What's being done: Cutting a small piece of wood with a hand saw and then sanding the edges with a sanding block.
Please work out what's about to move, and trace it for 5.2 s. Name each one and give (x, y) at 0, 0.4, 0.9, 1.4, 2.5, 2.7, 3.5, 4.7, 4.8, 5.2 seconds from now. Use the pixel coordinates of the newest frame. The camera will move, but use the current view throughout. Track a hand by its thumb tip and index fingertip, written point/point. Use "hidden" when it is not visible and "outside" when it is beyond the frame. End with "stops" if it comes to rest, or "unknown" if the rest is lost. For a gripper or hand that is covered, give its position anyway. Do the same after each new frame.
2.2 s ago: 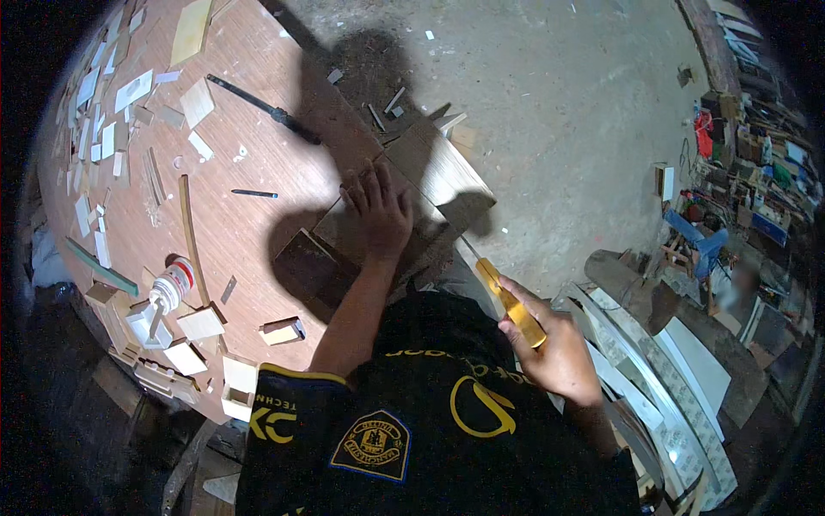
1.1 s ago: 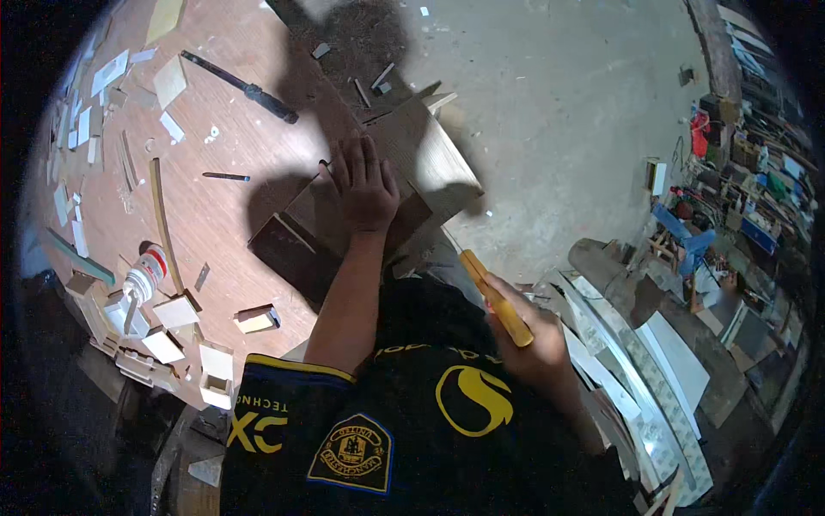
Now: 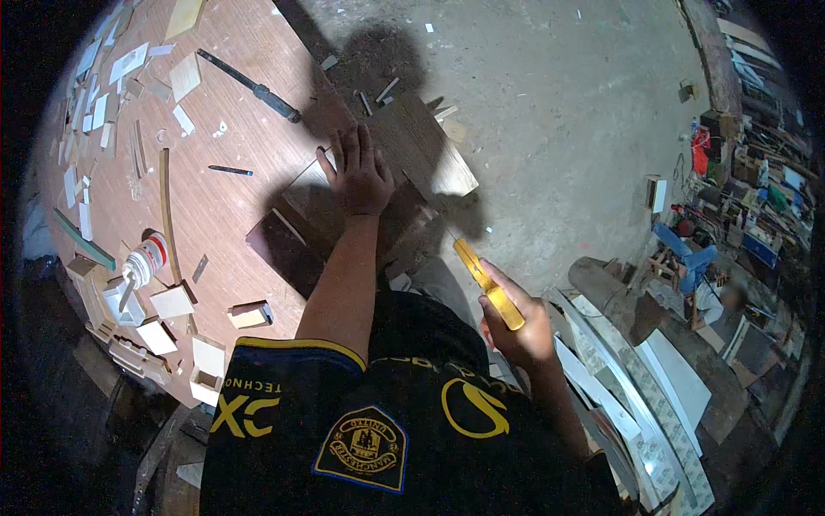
hand saw with yellow handle: (464, 250) (450, 256) (453, 245) (454, 251) (485, 279) (516, 248) (468, 255) (473, 249) (466, 246) (449, 229)
left hand: (378, 153)/(363, 125) (375, 149)/(362, 121) (377, 156)/(370, 129) (369, 148)/(358, 123) (373, 169)/(359, 140) stops
right hand: (483, 304)/(487, 267) (473, 318)/(474, 287) (481, 311)/(482, 271) (478, 307)/(479, 271) (506, 335)/(507, 292) (533, 328)/(536, 284) (492, 315)/(489, 276) (503, 313)/(505, 274) (486, 308)/(486, 269) (474, 294)/(476, 254)

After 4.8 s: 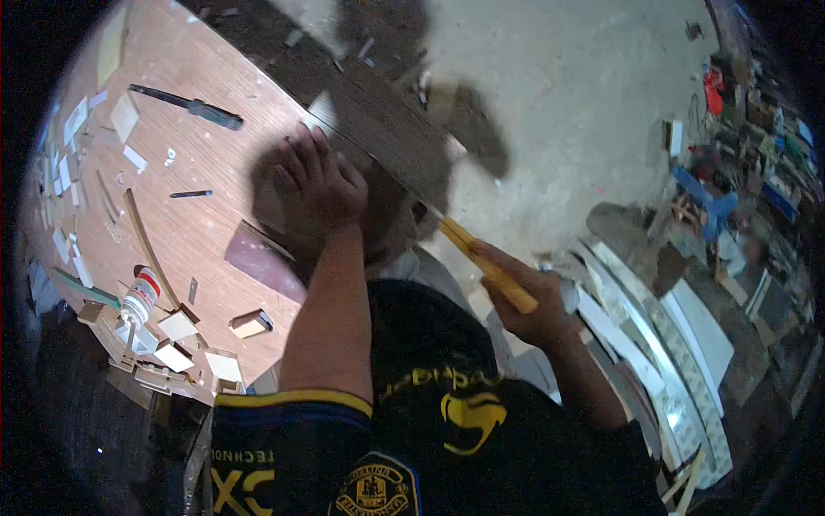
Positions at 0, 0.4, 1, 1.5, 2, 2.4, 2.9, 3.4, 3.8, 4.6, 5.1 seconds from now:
hand saw with yellow handle: (450, 228) (426, 212) (472, 268) (437, 217) (451, 250) (438, 224) (426, 228) (411, 209) (417, 205) stops
right hand: (481, 296)/(475, 253) (465, 282)/(461, 238) (497, 315)/(494, 278) (482, 305)/(479, 262) (482, 307)/(479, 267) (478, 302)/(470, 257) (472, 301)/(468, 261) (440, 262)/(434, 225) (450, 252)/(444, 217) (444, 249)/(438, 215) (448, 244)/(443, 216)

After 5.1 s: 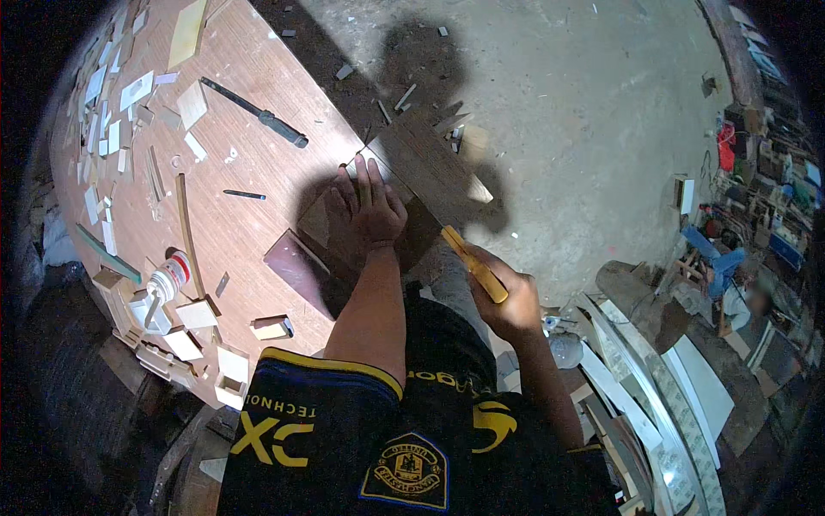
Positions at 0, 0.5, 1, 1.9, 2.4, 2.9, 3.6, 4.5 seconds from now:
hand saw with yellow handle: (452, 237) (452, 239) (450, 234) (438, 245) stops
left hand: (385, 186)/(369, 159) (385, 188)/(372, 160) (385, 187)/(371, 159) (373, 187)/(363, 161) (360, 182)/(351, 157) stops
right hand: (475, 280)/(474, 256) (472, 280)/(472, 253) (471, 278)/(469, 246) (439, 300)/(444, 246) (431, 298)/(432, 250) (429, 294)/(430, 250) (441, 300)/(440, 261) (436, 293)/(432, 260)

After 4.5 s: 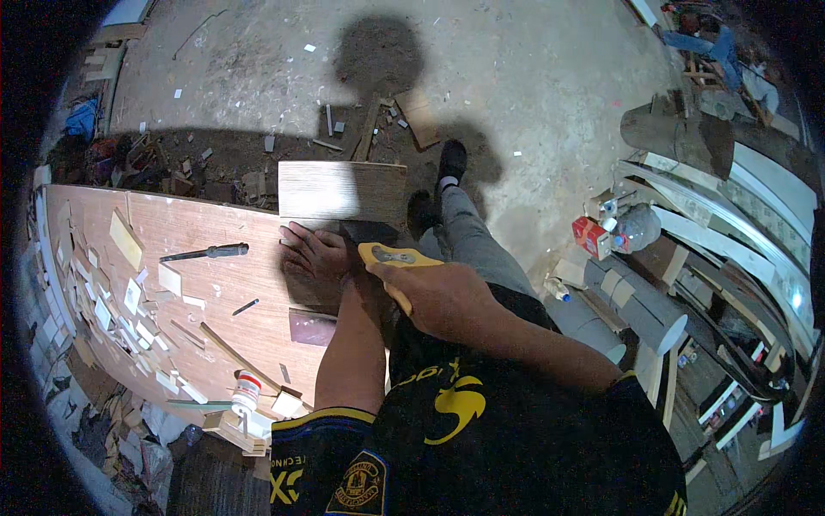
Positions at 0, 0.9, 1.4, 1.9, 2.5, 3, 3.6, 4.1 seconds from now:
hand saw with yellow handle: (375, 255) (421, 275) (447, 274) (427, 269) (426, 272) (458, 277) (416, 246) (464, 273)
left hand: (315, 233)/(289, 224) (323, 233)/(293, 224) (332, 228)/(301, 218) (329, 229)/(298, 222) (331, 227)/(301, 219) (330, 231)/(298, 223) (333, 230)/(303, 220) (328, 235)/(298, 226)
right hand: (401, 296)/(379, 270) (485, 323)/(453, 293) (499, 323)/(463, 288) (483, 316)/(452, 281) (487, 306)/(459, 275) (504, 320)/(469, 287) (479, 285)/(448, 259) (511, 303)/(478, 276)

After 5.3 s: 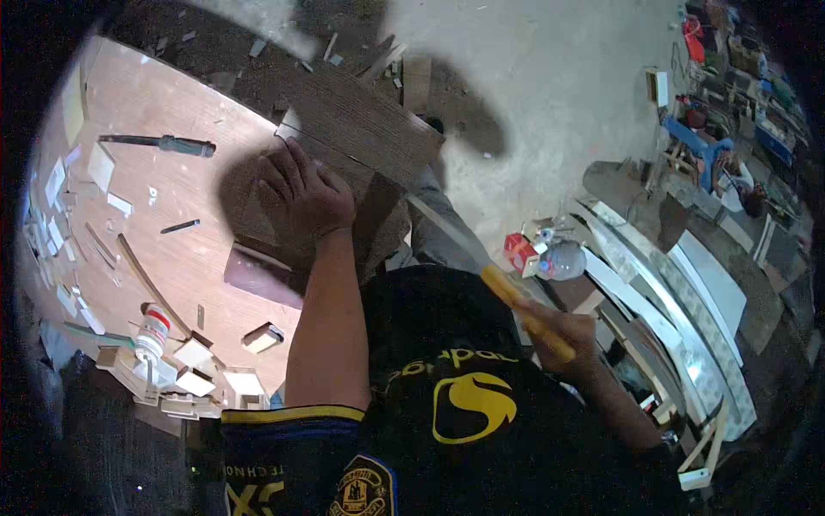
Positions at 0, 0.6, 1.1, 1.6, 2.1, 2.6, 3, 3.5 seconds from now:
hand saw with yellow handle: (492, 277) (435, 214) (466, 263) (482, 265) (442, 231) (438, 232) (509, 275) (488, 260)
left hand: (318, 160)/(288, 136) (332, 157)/(302, 130) (322, 168)/(293, 145) (317, 162)/(291, 137) (312, 163)/(291, 139) (369, 46)/(331, 48) (388, 49)/(354, 52) (389, 44)/(369, 53)
right hand: (519, 325)/(511, 293) (485, 277)/(470, 241) (505, 312)/(496, 279) (513, 311)/(503, 275) (473, 304)/(459, 247) (480, 316)/(466, 256) (557, 387)/(550, 308) (529, 347)/(543, 299)

